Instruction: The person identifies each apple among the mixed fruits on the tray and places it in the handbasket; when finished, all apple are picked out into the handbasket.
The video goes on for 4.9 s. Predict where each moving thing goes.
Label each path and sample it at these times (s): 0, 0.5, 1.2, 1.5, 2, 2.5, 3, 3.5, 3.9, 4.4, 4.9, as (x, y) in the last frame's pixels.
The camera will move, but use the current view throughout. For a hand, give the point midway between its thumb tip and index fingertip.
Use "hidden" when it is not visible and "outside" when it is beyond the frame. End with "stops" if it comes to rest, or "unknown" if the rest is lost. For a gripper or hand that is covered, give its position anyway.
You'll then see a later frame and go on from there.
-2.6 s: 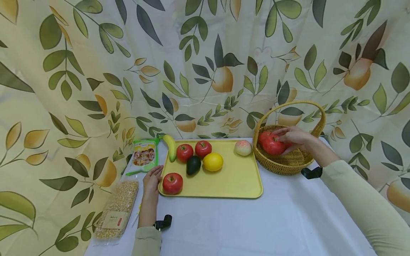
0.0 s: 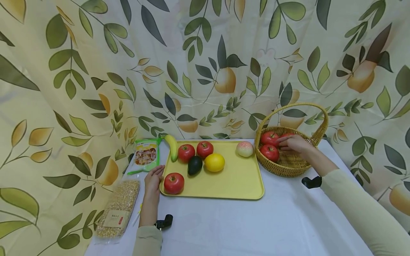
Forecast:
right hand: (286, 142) (284, 140) (267, 140) (257, 141) (241, 143) (229, 147) (218, 153) (210, 158) (204, 161) (198, 166) (192, 169)

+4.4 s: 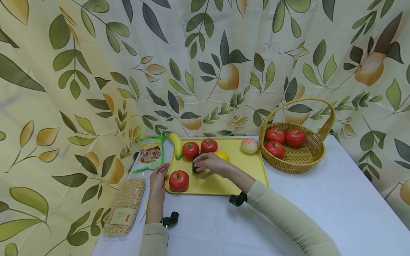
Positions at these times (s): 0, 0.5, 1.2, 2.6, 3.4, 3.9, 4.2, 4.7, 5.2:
red apple: (179, 181) (179, 181) (179, 181) (182, 182) (190, 175) (196, 170) (200, 168) (205, 164) (212, 157)
right hand: (202, 163) (196, 167) (190, 171) (191, 173) (200, 168) (205, 162) (209, 161) (215, 156) (222, 150)

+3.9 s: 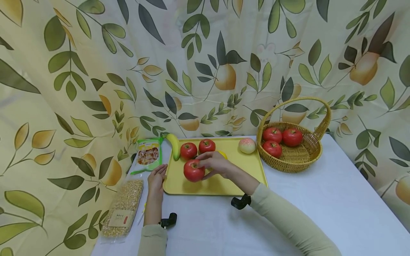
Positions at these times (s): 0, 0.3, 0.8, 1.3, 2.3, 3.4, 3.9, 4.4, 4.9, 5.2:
red apple: (194, 171) (198, 168) (203, 165) (210, 157) (227, 147) (255, 139) (267, 137) (276, 137) (287, 138) (291, 139)
right hand: (203, 163) (207, 161) (213, 156) (220, 150) (237, 140) (264, 131) (276, 129) (285, 129) (296, 131) (300, 132)

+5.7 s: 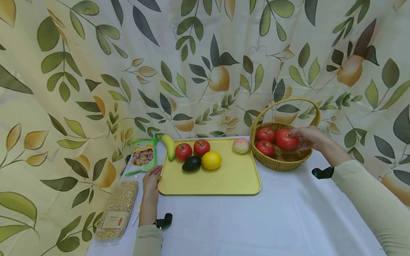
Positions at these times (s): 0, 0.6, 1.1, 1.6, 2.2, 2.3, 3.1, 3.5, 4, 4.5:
red apple: (287, 140) (292, 144) (294, 146) stops
right hand: (297, 134) (301, 138) (300, 138) (299, 139) (298, 140) (300, 139) (297, 128) (287, 125) (274, 126) (262, 126)

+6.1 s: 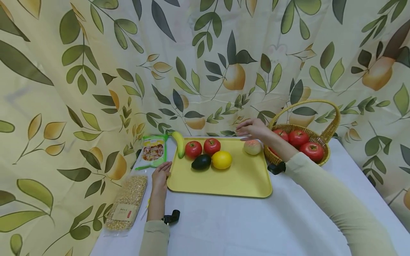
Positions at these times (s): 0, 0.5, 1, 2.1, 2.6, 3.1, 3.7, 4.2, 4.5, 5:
red apple: (212, 146) (212, 146) (212, 146) (212, 146) (212, 147) (213, 146) (212, 143) (212, 142) (214, 141) (221, 142)
right hand: (245, 128) (237, 130) (231, 133) (221, 139) (219, 141) (220, 140) (219, 137) (220, 136) (222, 135) (228, 135)

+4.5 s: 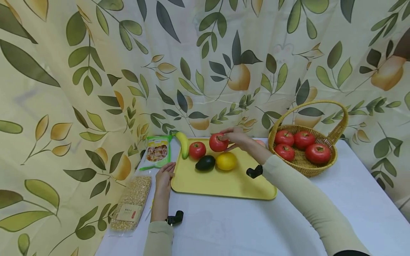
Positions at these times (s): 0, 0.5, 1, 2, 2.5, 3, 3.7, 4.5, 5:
red apple: (218, 142) (225, 143) (233, 143) (248, 143) (256, 144) (266, 146) (282, 146) (300, 147) (306, 152)
right hand: (226, 136) (233, 136) (241, 136) (257, 137) (265, 138) (275, 138) (291, 139) (308, 140) (313, 143)

